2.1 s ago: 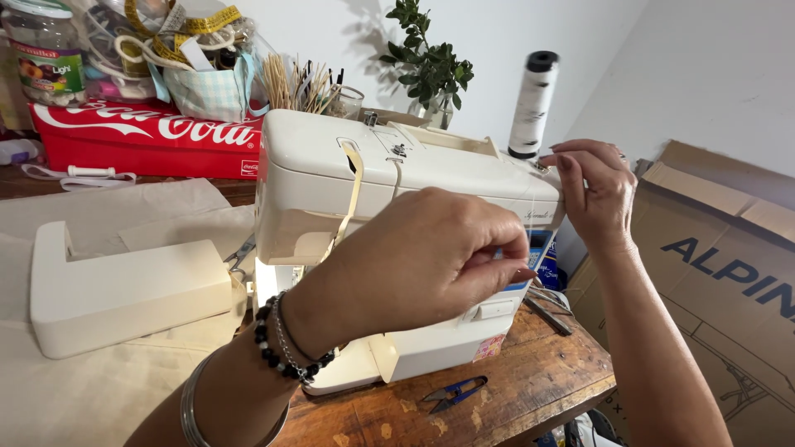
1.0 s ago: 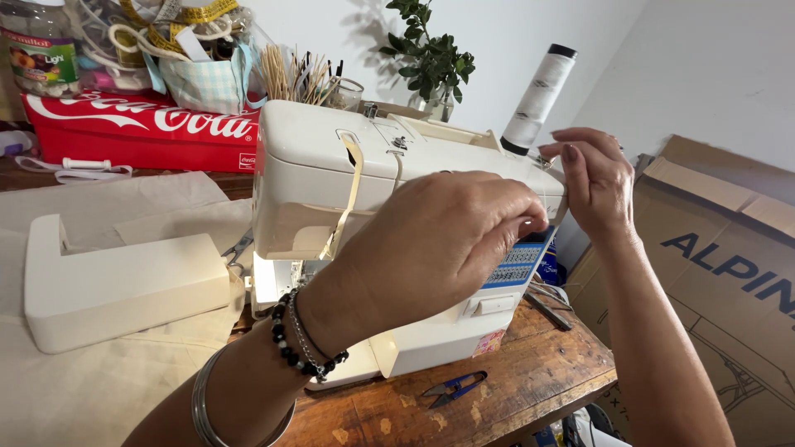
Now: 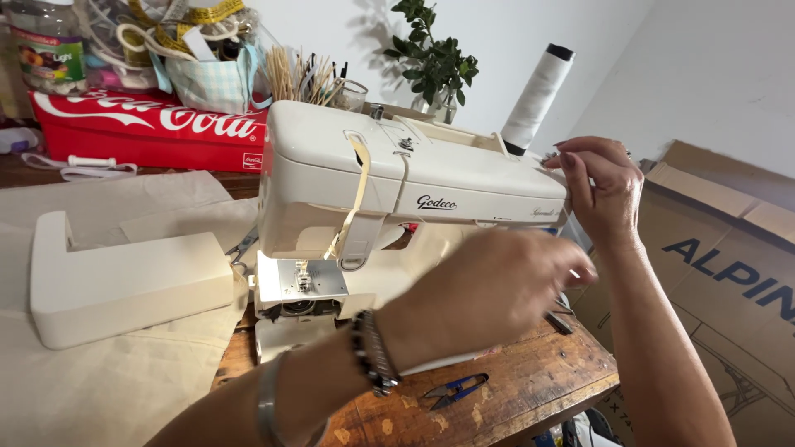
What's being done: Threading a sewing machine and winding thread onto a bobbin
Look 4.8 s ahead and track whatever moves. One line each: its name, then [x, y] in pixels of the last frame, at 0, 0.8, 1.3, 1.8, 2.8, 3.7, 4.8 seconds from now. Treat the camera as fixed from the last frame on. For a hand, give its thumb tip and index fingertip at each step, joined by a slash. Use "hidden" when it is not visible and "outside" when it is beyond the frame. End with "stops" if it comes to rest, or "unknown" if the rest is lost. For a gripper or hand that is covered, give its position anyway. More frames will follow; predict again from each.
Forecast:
white thread strand: [541, 186] [540, 177] [531, 198] [532, 209] [537, 206] [537, 211] [555, 196]
left hand: [554, 279]/[582, 278] [526, 195]/[541, 203] [504, 234]/[502, 255] [518, 256]/[492, 281] [518, 249]/[517, 268] [519, 255]/[496, 282] [525, 235]/[532, 249]

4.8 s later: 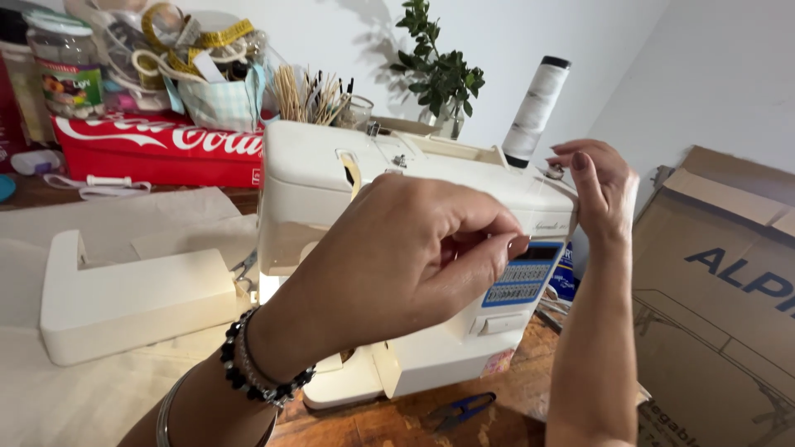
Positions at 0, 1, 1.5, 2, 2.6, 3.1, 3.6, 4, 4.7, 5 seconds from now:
white thread strand: [537, 211] [535, 222] [538, 222] [532, 217] [534, 217] [535, 219] [535, 223] [537, 227] [542, 233] [541, 234]
left hand: [506, 252]/[516, 266] [506, 277]/[493, 303] [503, 274]/[485, 304] [504, 265]/[495, 289] [504, 269]/[492, 299] [496, 271]/[479, 300] [512, 286]/[497, 315] [515, 293]/[499, 337] [516, 302]/[496, 339] [520, 305]/[491, 339]
right hand: [582, 153]/[554, 165] [600, 155]/[555, 166] [603, 158]/[562, 171] [602, 165]/[556, 169] [605, 165]/[562, 166] [603, 169]/[557, 167] stops

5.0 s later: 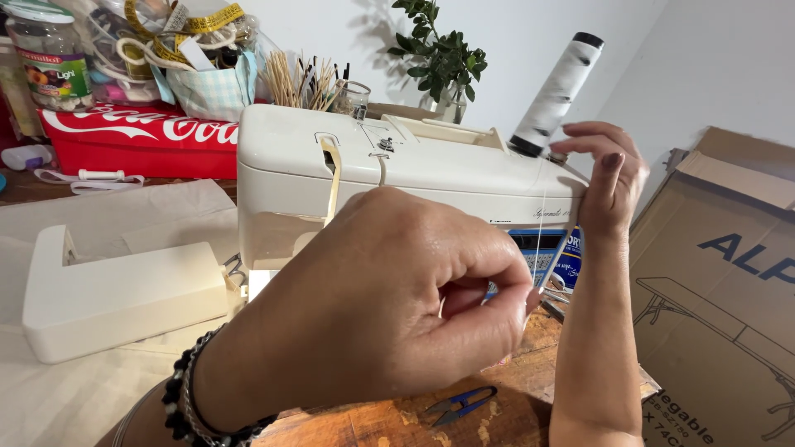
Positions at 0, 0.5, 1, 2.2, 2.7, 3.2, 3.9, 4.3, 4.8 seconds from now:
white thread strand: [542, 223] [544, 225] [548, 226] [545, 216] [546, 216] [551, 223] [539, 203] [540, 205] [542, 214]
left hand: [518, 305]/[484, 345] [518, 309]/[483, 347] [520, 308]/[498, 347] [521, 295]/[502, 338] [519, 297]/[506, 343] [518, 299]/[490, 341] [511, 255]/[516, 287] [510, 277]/[501, 310] [515, 288]/[508, 326]
right hand: [619, 153]/[558, 150] [623, 152]/[563, 149] [613, 152]/[562, 152] [622, 158]/[557, 146] [619, 156]/[572, 155] [616, 160]/[555, 147] [610, 156]/[555, 146] [612, 153]/[555, 147] [605, 143]/[566, 154]

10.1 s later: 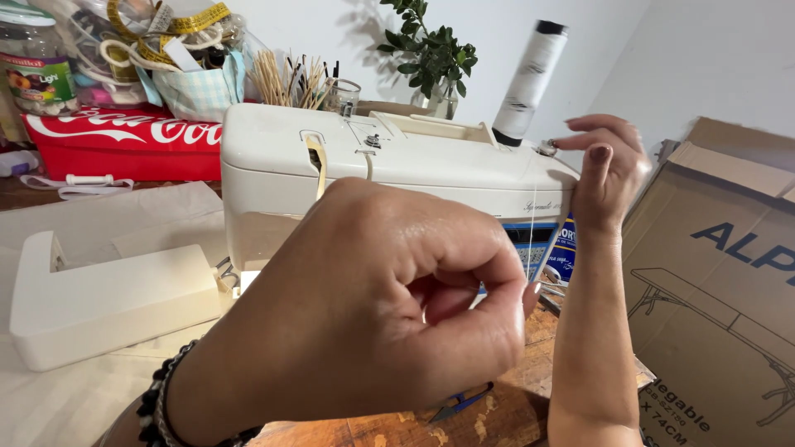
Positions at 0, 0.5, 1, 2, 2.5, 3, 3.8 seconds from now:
left hand: [497, 296]/[477, 333] [503, 297]/[473, 334] [507, 306]/[487, 343] [499, 306]/[473, 346] [509, 314]/[480, 350] [507, 315]/[473, 356] [509, 317]/[468, 358]

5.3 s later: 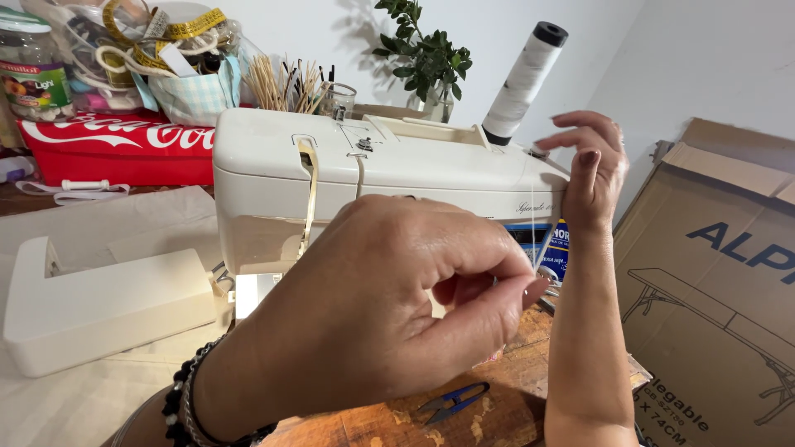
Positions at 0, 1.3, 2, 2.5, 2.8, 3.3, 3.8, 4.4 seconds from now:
white thread strand: [533, 217] [530, 215] [531, 213] [532, 212] [543, 211] [534, 208] [546, 209] [539, 196]
left hand: [515, 286]/[462, 322] [512, 296]/[497, 330] [505, 288]/[476, 327] [511, 293]/[488, 329] [540, 271]/[513, 296] [533, 263]/[512, 281] [508, 285]/[536, 284] [501, 252]/[533, 243]

